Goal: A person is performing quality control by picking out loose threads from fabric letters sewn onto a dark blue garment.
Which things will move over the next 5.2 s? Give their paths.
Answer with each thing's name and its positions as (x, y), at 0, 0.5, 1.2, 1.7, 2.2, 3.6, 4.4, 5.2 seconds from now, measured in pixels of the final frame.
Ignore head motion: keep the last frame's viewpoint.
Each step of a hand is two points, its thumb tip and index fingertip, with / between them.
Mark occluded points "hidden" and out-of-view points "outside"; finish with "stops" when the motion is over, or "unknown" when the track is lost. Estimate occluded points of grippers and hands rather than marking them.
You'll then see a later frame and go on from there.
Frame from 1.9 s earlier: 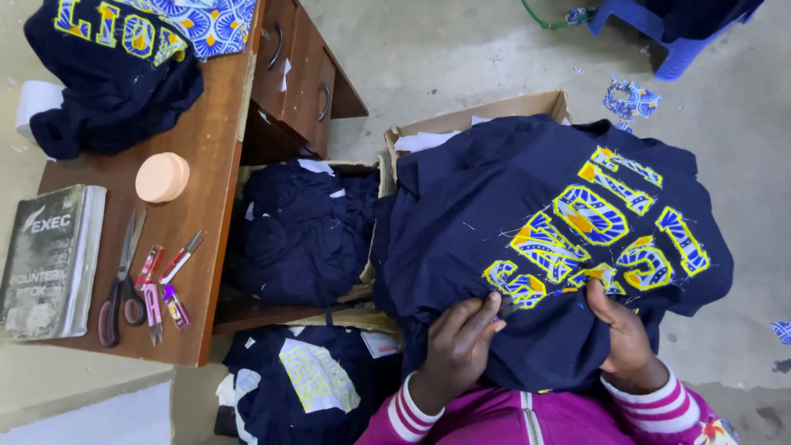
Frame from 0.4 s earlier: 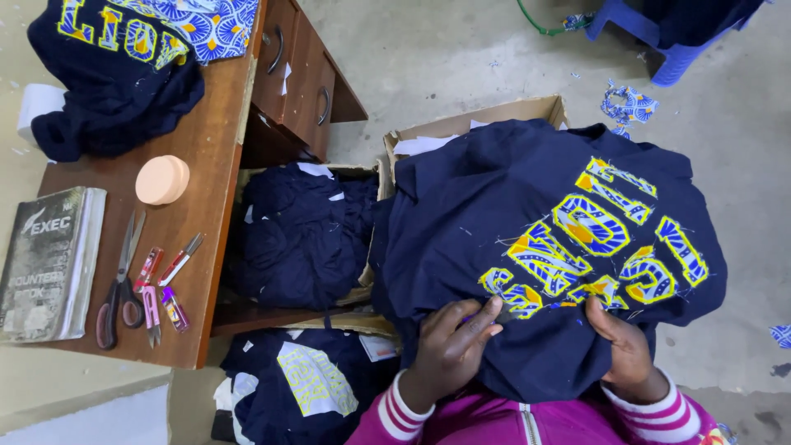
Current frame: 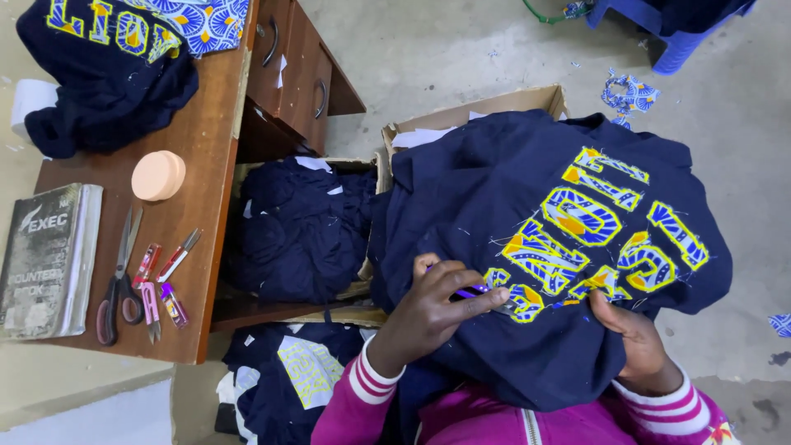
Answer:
purple thread snips: (480, 292) (477, 287) (490, 318) (488, 321) (482, 326) (491, 337) (493, 337) (482, 313)
left hand: (474, 298)/(504, 294) (486, 294)/(499, 291) (500, 326)/(495, 308) (500, 323)/(492, 305) (493, 333)/(484, 316) (504, 342)/(498, 326) (506, 345)/(499, 328) (484, 327)/(505, 316)
right hand: (594, 289)/(575, 251) (595, 288)/(582, 251) (589, 303)/(550, 285) (588, 305)/(552, 284) (602, 304)/(555, 287) (613, 313)/(568, 291) (611, 323)/(573, 293) (601, 320)/(582, 278)

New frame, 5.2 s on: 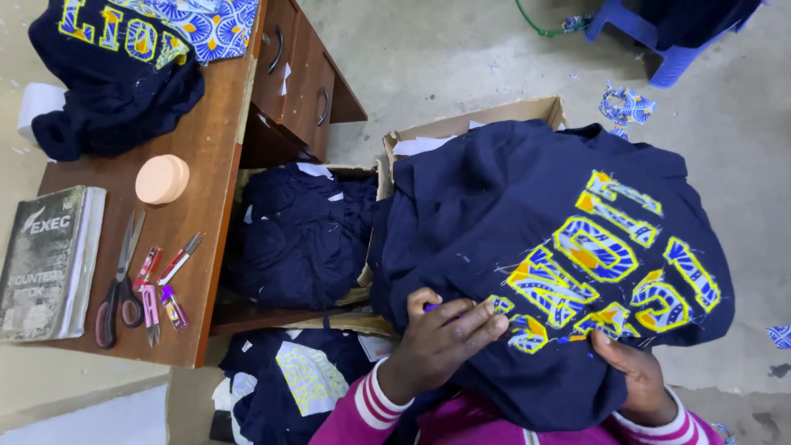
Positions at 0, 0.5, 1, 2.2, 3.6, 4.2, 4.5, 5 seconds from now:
purple thread snips: (480, 318) (484, 314) (496, 310) (496, 307) (510, 340) stops
left hand: (481, 332)/(502, 321) (493, 325)/(509, 319) (504, 311)/(502, 292) (506, 313)/(522, 309) (515, 346)/(501, 324) (512, 343)/(500, 323) (510, 347)/(502, 327) (513, 351)/(503, 327)
right hand: (597, 326)/(578, 284) (598, 327)/(585, 282) (577, 311)/(550, 288) (590, 333)/(572, 310) (582, 315)/(545, 298) (585, 315)/(550, 290) (585, 314)/(551, 290) (579, 317)/(542, 298)

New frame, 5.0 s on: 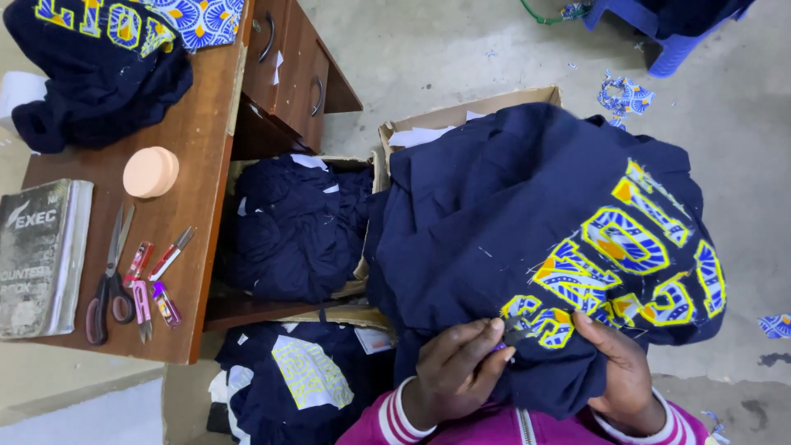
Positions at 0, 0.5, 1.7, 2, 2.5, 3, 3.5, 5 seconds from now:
purple thread snips: (502, 342) (503, 334) (501, 337) (504, 330) (508, 331) (508, 333) (516, 332) (498, 332)
left hand: (509, 351)/(499, 327) (510, 338)/(499, 324) (508, 344)/(498, 328) (509, 340)/(498, 326) (514, 338)/(504, 325) (516, 341)/(503, 322) (523, 339)/(514, 326) (508, 344)/(508, 332)
right hand: (576, 314)/(539, 295) (579, 318)/(545, 295) (579, 321)/(549, 301) (571, 338)/(553, 314) (557, 376)/(563, 336) (563, 370)/(569, 326) (561, 373)/(564, 329) (571, 361)/(585, 306)

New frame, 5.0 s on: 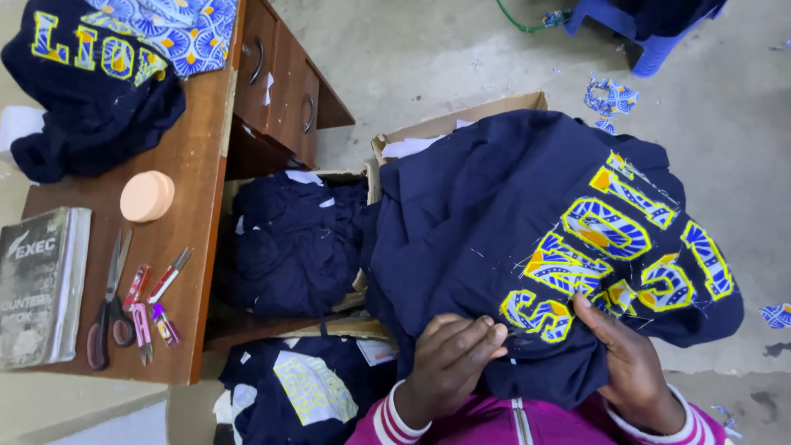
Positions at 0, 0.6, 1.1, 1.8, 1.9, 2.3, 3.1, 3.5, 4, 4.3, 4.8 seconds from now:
navy garment with patterned LIONS lettering: (548, 255) (545, 254) (545, 265) (539, 262) (538, 260) (543, 260) (544, 258) (539, 263) (535, 264) stops
purple thread snips: (493, 334) (491, 337) (478, 323) (472, 323) (472, 320) (474, 324) (480, 329) (465, 325) (463, 324) (464, 322) (463, 348)
left hand: (504, 346)/(503, 334) (493, 344)/(490, 331) (480, 334)/(498, 324) (481, 327)/(495, 322) (480, 329)/(497, 325) (490, 328)/(500, 323) (494, 335)/(506, 332) (477, 325)/(479, 316) (465, 324)/(485, 328) (468, 322)/(485, 324) (480, 350)/(477, 336)
right hand: (570, 360)/(580, 305) (585, 298)/(548, 273) (577, 306)/(530, 298) (573, 303)/(526, 299) (573, 303)/(528, 296) (580, 301)/(547, 277) (579, 298)/(545, 280) (586, 302)/(543, 281) (576, 312)/(530, 295) (577, 315)/(532, 292) (583, 307)/(550, 279)

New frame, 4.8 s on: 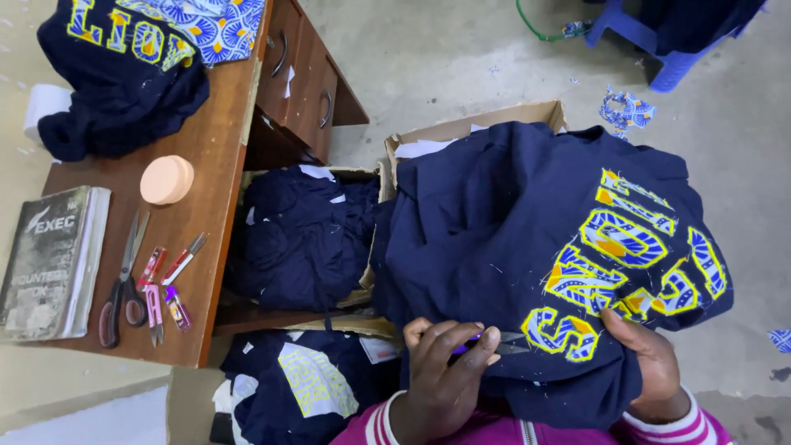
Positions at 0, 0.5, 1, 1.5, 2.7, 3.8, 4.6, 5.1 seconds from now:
purple thread snips: (480, 344) (479, 338) (482, 335) (482, 339) (486, 341) (497, 338) (485, 341) (491, 338)
right hand: (603, 310)/(569, 281) (606, 312)/(565, 284) (606, 314)/(563, 287) (607, 312)/(573, 278) (598, 310)/(548, 297) (606, 314)/(554, 297) stops

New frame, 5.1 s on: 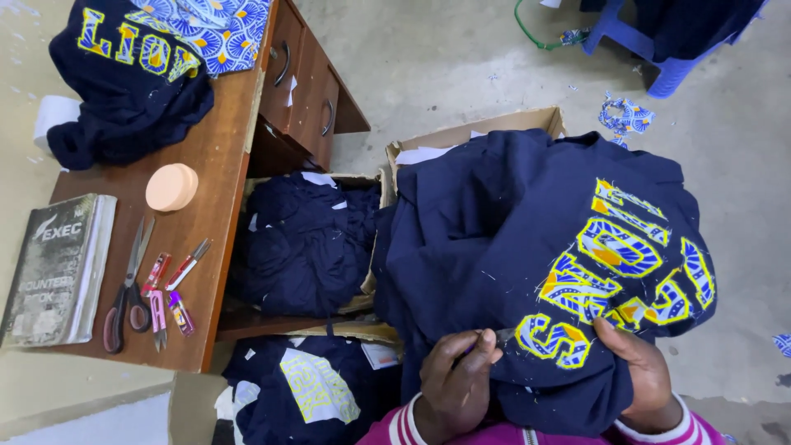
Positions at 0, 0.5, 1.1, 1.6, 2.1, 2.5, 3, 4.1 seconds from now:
navy garment with patterned LIONS lettering: (546, 274) (555, 277) (567, 281) (560, 280) (557, 279) (557, 281) (556, 279) (562, 281)
purple thread snips: (489, 341) (501, 346) (492, 325) (501, 336) (503, 336) (504, 332) (505, 332) (482, 325)
left hand: (491, 343)/(491, 337) (503, 346)/(505, 339) (501, 334)/(496, 320) (507, 343)/(501, 328) (505, 344)/(500, 326) (508, 344)/(501, 327) (504, 341)/(501, 328) (491, 329)/(506, 320)
right hand: (595, 323)/(552, 303) (590, 332)/(550, 313) (579, 380)/(565, 355) (587, 364)/(559, 300) (584, 368)/(555, 309) (574, 372)/(549, 324) (570, 384)/(554, 362) (569, 393)/(554, 374)

